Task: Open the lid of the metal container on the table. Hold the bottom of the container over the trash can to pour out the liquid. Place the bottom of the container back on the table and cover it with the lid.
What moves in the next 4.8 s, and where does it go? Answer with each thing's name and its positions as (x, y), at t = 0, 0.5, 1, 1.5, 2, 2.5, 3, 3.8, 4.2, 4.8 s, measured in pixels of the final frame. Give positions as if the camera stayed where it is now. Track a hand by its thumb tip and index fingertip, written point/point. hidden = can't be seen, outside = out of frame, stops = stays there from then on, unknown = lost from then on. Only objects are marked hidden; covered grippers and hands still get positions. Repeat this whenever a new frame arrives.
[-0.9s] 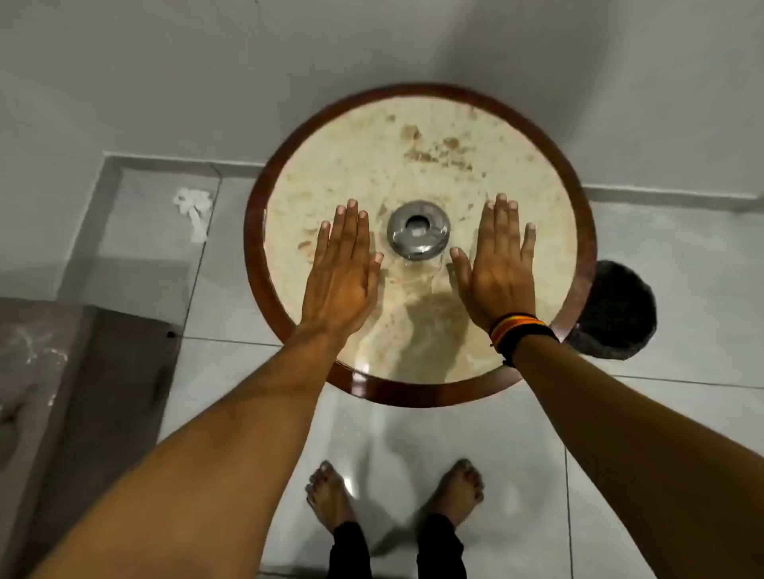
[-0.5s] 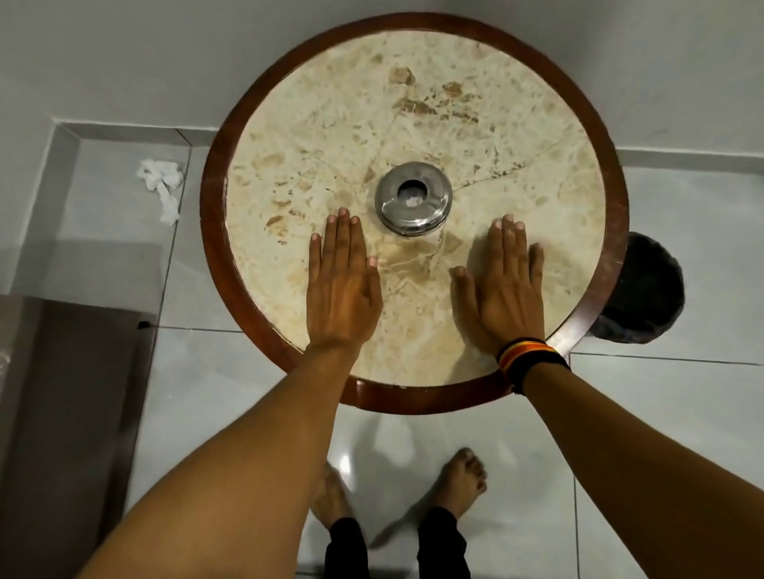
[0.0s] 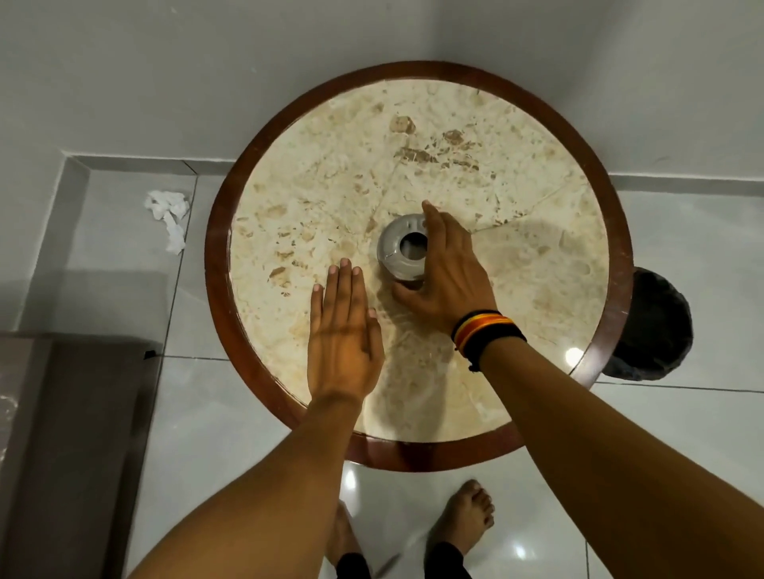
round metal lid with center hole: (411, 246) (442, 163) (438, 173) (438, 173) (438, 173) (438, 173) (438, 173) (438, 173) (436, 170) (437, 183)
shallow round metal container base: (411, 253) (411, 253) (411, 253) (465, 242) (720, 274) (625, 327) (658, 314) (420, 261) stops
left hand: (365, 309)/(351, 270) (368, 306)/(351, 267) (368, 307)/(351, 269) (372, 312)/(358, 269) (393, 314)/(386, 267) (395, 316)/(391, 269) (398, 315)/(395, 269) (369, 307)/(352, 264) stops
right hand: (389, 280)/(431, 204) (412, 184)/(465, 133) (433, 205)/(451, 180) (469, 281)/(467, 274) (737, 304)/(727, 305) (637, 346)/(641, 344) (662, 329)/(655, 328) (442, 314)/(435, 288) (413, 187)/(456, 143) (403, 197)/(450, 148)

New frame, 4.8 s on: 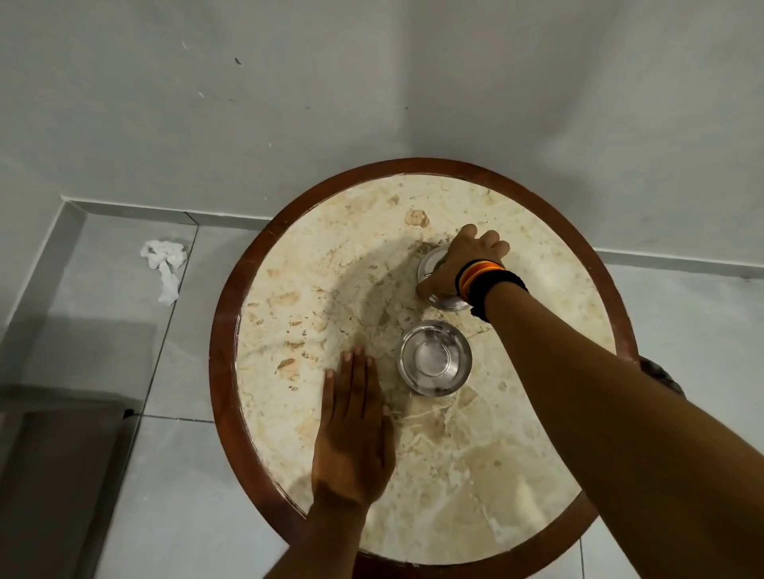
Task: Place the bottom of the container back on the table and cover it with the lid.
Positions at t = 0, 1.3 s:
round metal lid with center hole: (449, 276) (430, 353)
right hand: (417, 293)/(464, 245) (403, 386)/(436, 312)

